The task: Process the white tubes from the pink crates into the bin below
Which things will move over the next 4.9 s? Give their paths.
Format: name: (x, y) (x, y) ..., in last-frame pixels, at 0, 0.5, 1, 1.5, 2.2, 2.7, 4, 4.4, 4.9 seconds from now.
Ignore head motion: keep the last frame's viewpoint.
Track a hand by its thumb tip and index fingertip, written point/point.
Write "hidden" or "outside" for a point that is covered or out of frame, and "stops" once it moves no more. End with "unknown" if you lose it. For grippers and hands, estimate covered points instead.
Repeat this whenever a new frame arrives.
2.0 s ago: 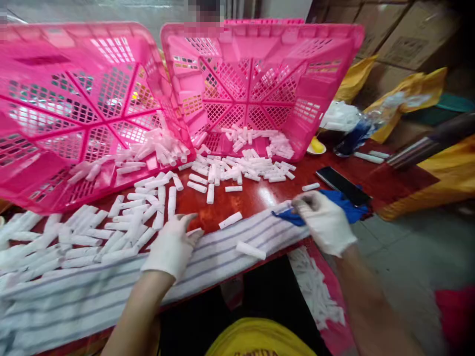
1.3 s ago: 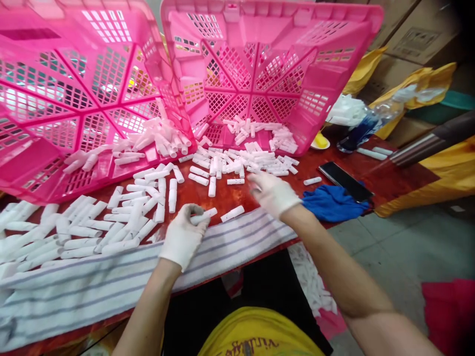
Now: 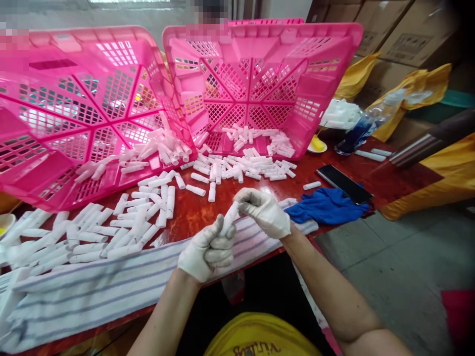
white plastic tube: (230, 218) (308, 240) hidden hidden hidden hidden hidden hidden hidden
white plastic tube: hidden (235, 216) (227, 209) (244, 208) (246, 218) (314, 243) hidden hidden hidden
white tube insert: hidden hidden (281, 183) (252, 191) hidden hidden hidden hidden hidden
white plastic tube: (195, 190) (195, 190) (195, 190) (195, 190) (195, 190) (198, 188) (224, 213) (230, 213) (227, 210)
left hand: (223, 217)/(232, 235) (244, 216)/(240, 212) (231, 210)/(224, 204) (243, 216)/(245, 227) (237, 214)/(247, 232) (203, 201)/(207, 192) (227, 215)/(230, 214) (231, 219)/(224, 210) (228, 219)/(221, 207)
right hand: (238, 203)/(238, 202) (300, 216)/(306, 215) (281, 183)/(283, 178) (253, 189)/(257, 191) (256, 203)/(256, 204) (294, 213)/(300, 210) (245, 187)/(253, 188) (241, 189)/(247, 190) (236, 192)/(238, 200)

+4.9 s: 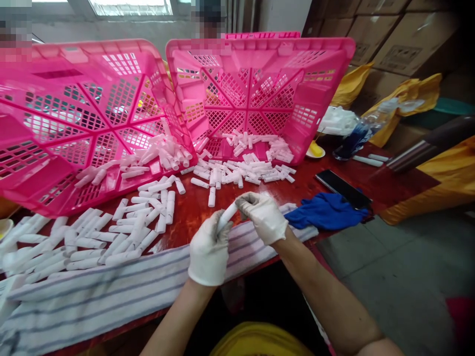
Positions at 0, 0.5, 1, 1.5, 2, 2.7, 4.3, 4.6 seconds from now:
white plastic tube: (226, 216) (245, 230) (253, 230) (251, 230) (293, 260) hidden hidden hidden
white plastic tube: (212, 197) (212, 197) (212, 197) (212, 197) (212, 197) (215, 211) (254, 246) hidden
white tube insert: hidden hidden hidden hidden hidden (239, 190) (227, 213) (227, 213)
left hand: (227, 225)/(220, 213) (242, 226)/(253, 238) (246, 230)/(254, 243) (250, 231)/(250, 242) (274, 244)/(267, 246) (218, 211)/(219, 211) (249, 240)/(254, 249) (168, 208)/(158, 204)
right hand: (235, 198)/(238, 206) (254, 216)/(252, 221) (261, 220)/(259, 221) (254, 223)/(255, 217) (289, 236)/(293, 239) (239, 186)/(239, 188) (264, 225)/(263, 228) (292, 229)/(297, 222)

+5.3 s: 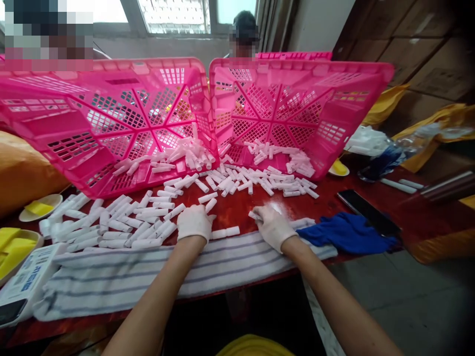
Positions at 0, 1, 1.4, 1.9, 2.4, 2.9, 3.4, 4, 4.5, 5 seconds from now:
white plastic tube: (210, 206) (217, 210) (238, 223) (249, 227) (253, 230) (339, 281) hidden hidden hidden hidden
white tube insert: (254, 215) (262, 209) (261, 213) (266, 218) hidden hidden hidden hidden hidden hidden
white plastic tube: (217, 234) (217, 234) (217, 234) (217, 234) (217, 234) (221, 234) (229, 216) (233, 213) (253, 231) (255, 229)
white tube insert: hidden hidden hidden hidden hidden hidden (265, 191) (253, 207) (262, 224) (266, 220)
left hand: (215, 213)/(203, 212) (214, 202)/(213, 197) (243, 223)/(240, 220) (252, 231)/(248, 225) (252, 232)/(254, 235) (223, 231)/(222, 219) (231, 217)/(230, 214) (237, 214)/(229, 209) (248, 231)/(250, 230) (252, 234)/(249, 226)
right hand: (254, 216)/(252, 213) (267, 207)/(266, 207) (265, 202)/(265, 207) (275, 214)/(272, 213) (268, 223)/(270, 221) (313, 230)/(316, 231) (265, 193)/(265, 191) (265, 193)/(259, 201) (260, 217)/(256, 218) (268, 217)/(269, 219)

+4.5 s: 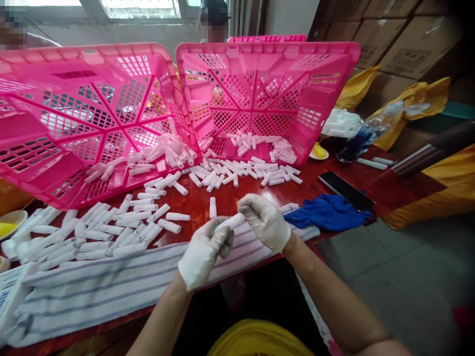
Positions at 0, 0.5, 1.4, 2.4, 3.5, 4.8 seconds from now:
white tube insert: (213, 207) (213, 207) (213, 207) (241, 211) hidden hidden
white plastic tube: hidden hidden (167, 213) (231, 219) (237, 226) hidden
white plastic tube: (177, 217) (177, 217) (177, 217) (177, 217) (177, 217) (216, 213)
white tube insert: hidden hidden hidden (223, 190) (223, 190) (227, 206)
left hand: (229, 224)/(233, 223) (235, 226)/(232, 219) (192, 213)/(190, 204) (237, 226)/(235, 221) (237, 227)/(243, 240) (222, 219)/(219, 216)
right hand: (240, 208)/(237, 210) (247, 208)/(250, 210) (301, 218)/(304, 216) (242, 198)/(248, 203) (244, 213)/(246, 213) (234, 196)/(233, 198)

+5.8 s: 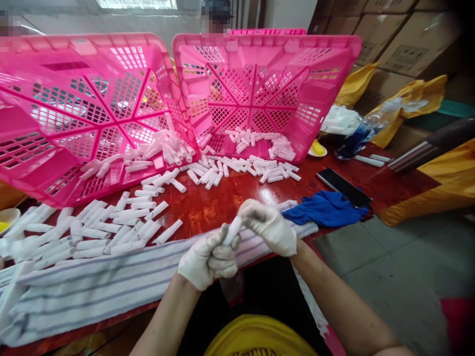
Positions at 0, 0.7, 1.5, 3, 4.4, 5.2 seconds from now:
white plastic tube: (168, 232) (189, 219) (232, 223) hidden hidden hidden
white plastic tube: hidden (138, 248) (138, 248) hidden (234, 219) (328, 255)
white tube insert: hidden hidden (297, 192) (291, 187) (242, 207) hidden
left hand: (227, 226)/(237, 246) (193, 217)/(190, 217) (235, 224)/(231, 219) unknown
right hand: (240, 218)/(241, 219) (269, 178)/(263, 177) (235, 203)/(229, 201) (287, 189)/(288, 185) (241, 202)/(244, 209) (333, 245)/(338, 251)

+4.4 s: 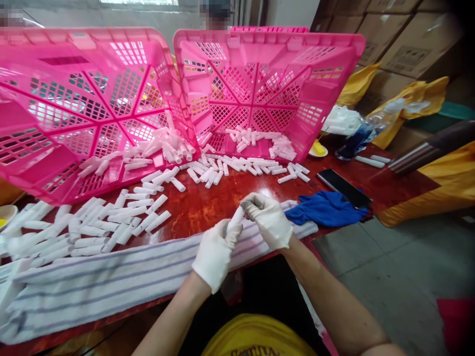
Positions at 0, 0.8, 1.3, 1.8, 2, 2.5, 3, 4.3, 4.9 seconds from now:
white plastic tube: (235, 220) (328, 256) hidden hidden hidden hidden hidden hidden hidden
white plastic tube: (157, 222) hidden hidden (236, 208) (233, 203) (245, 210) (254, 211) hidden hidden
white tube insert: (286, 178) (286, 178) (286, 178) (265, 193) (248, 204) (258, 206) (254, 210) hidden hidden
white plastic tube: hidden hidden hidden hidden (156, 218) (156, 218) (156, 218) (173, 219) (211, 208)
white tube insert: hidden hidden hidden hidden (296, 169) (296, 169) (296, 169) hidden (227, 208)
right hand: (242, 202)/(244, 209) (333, 246)/(337, 252) (320, 199)/(317, 194) unknown

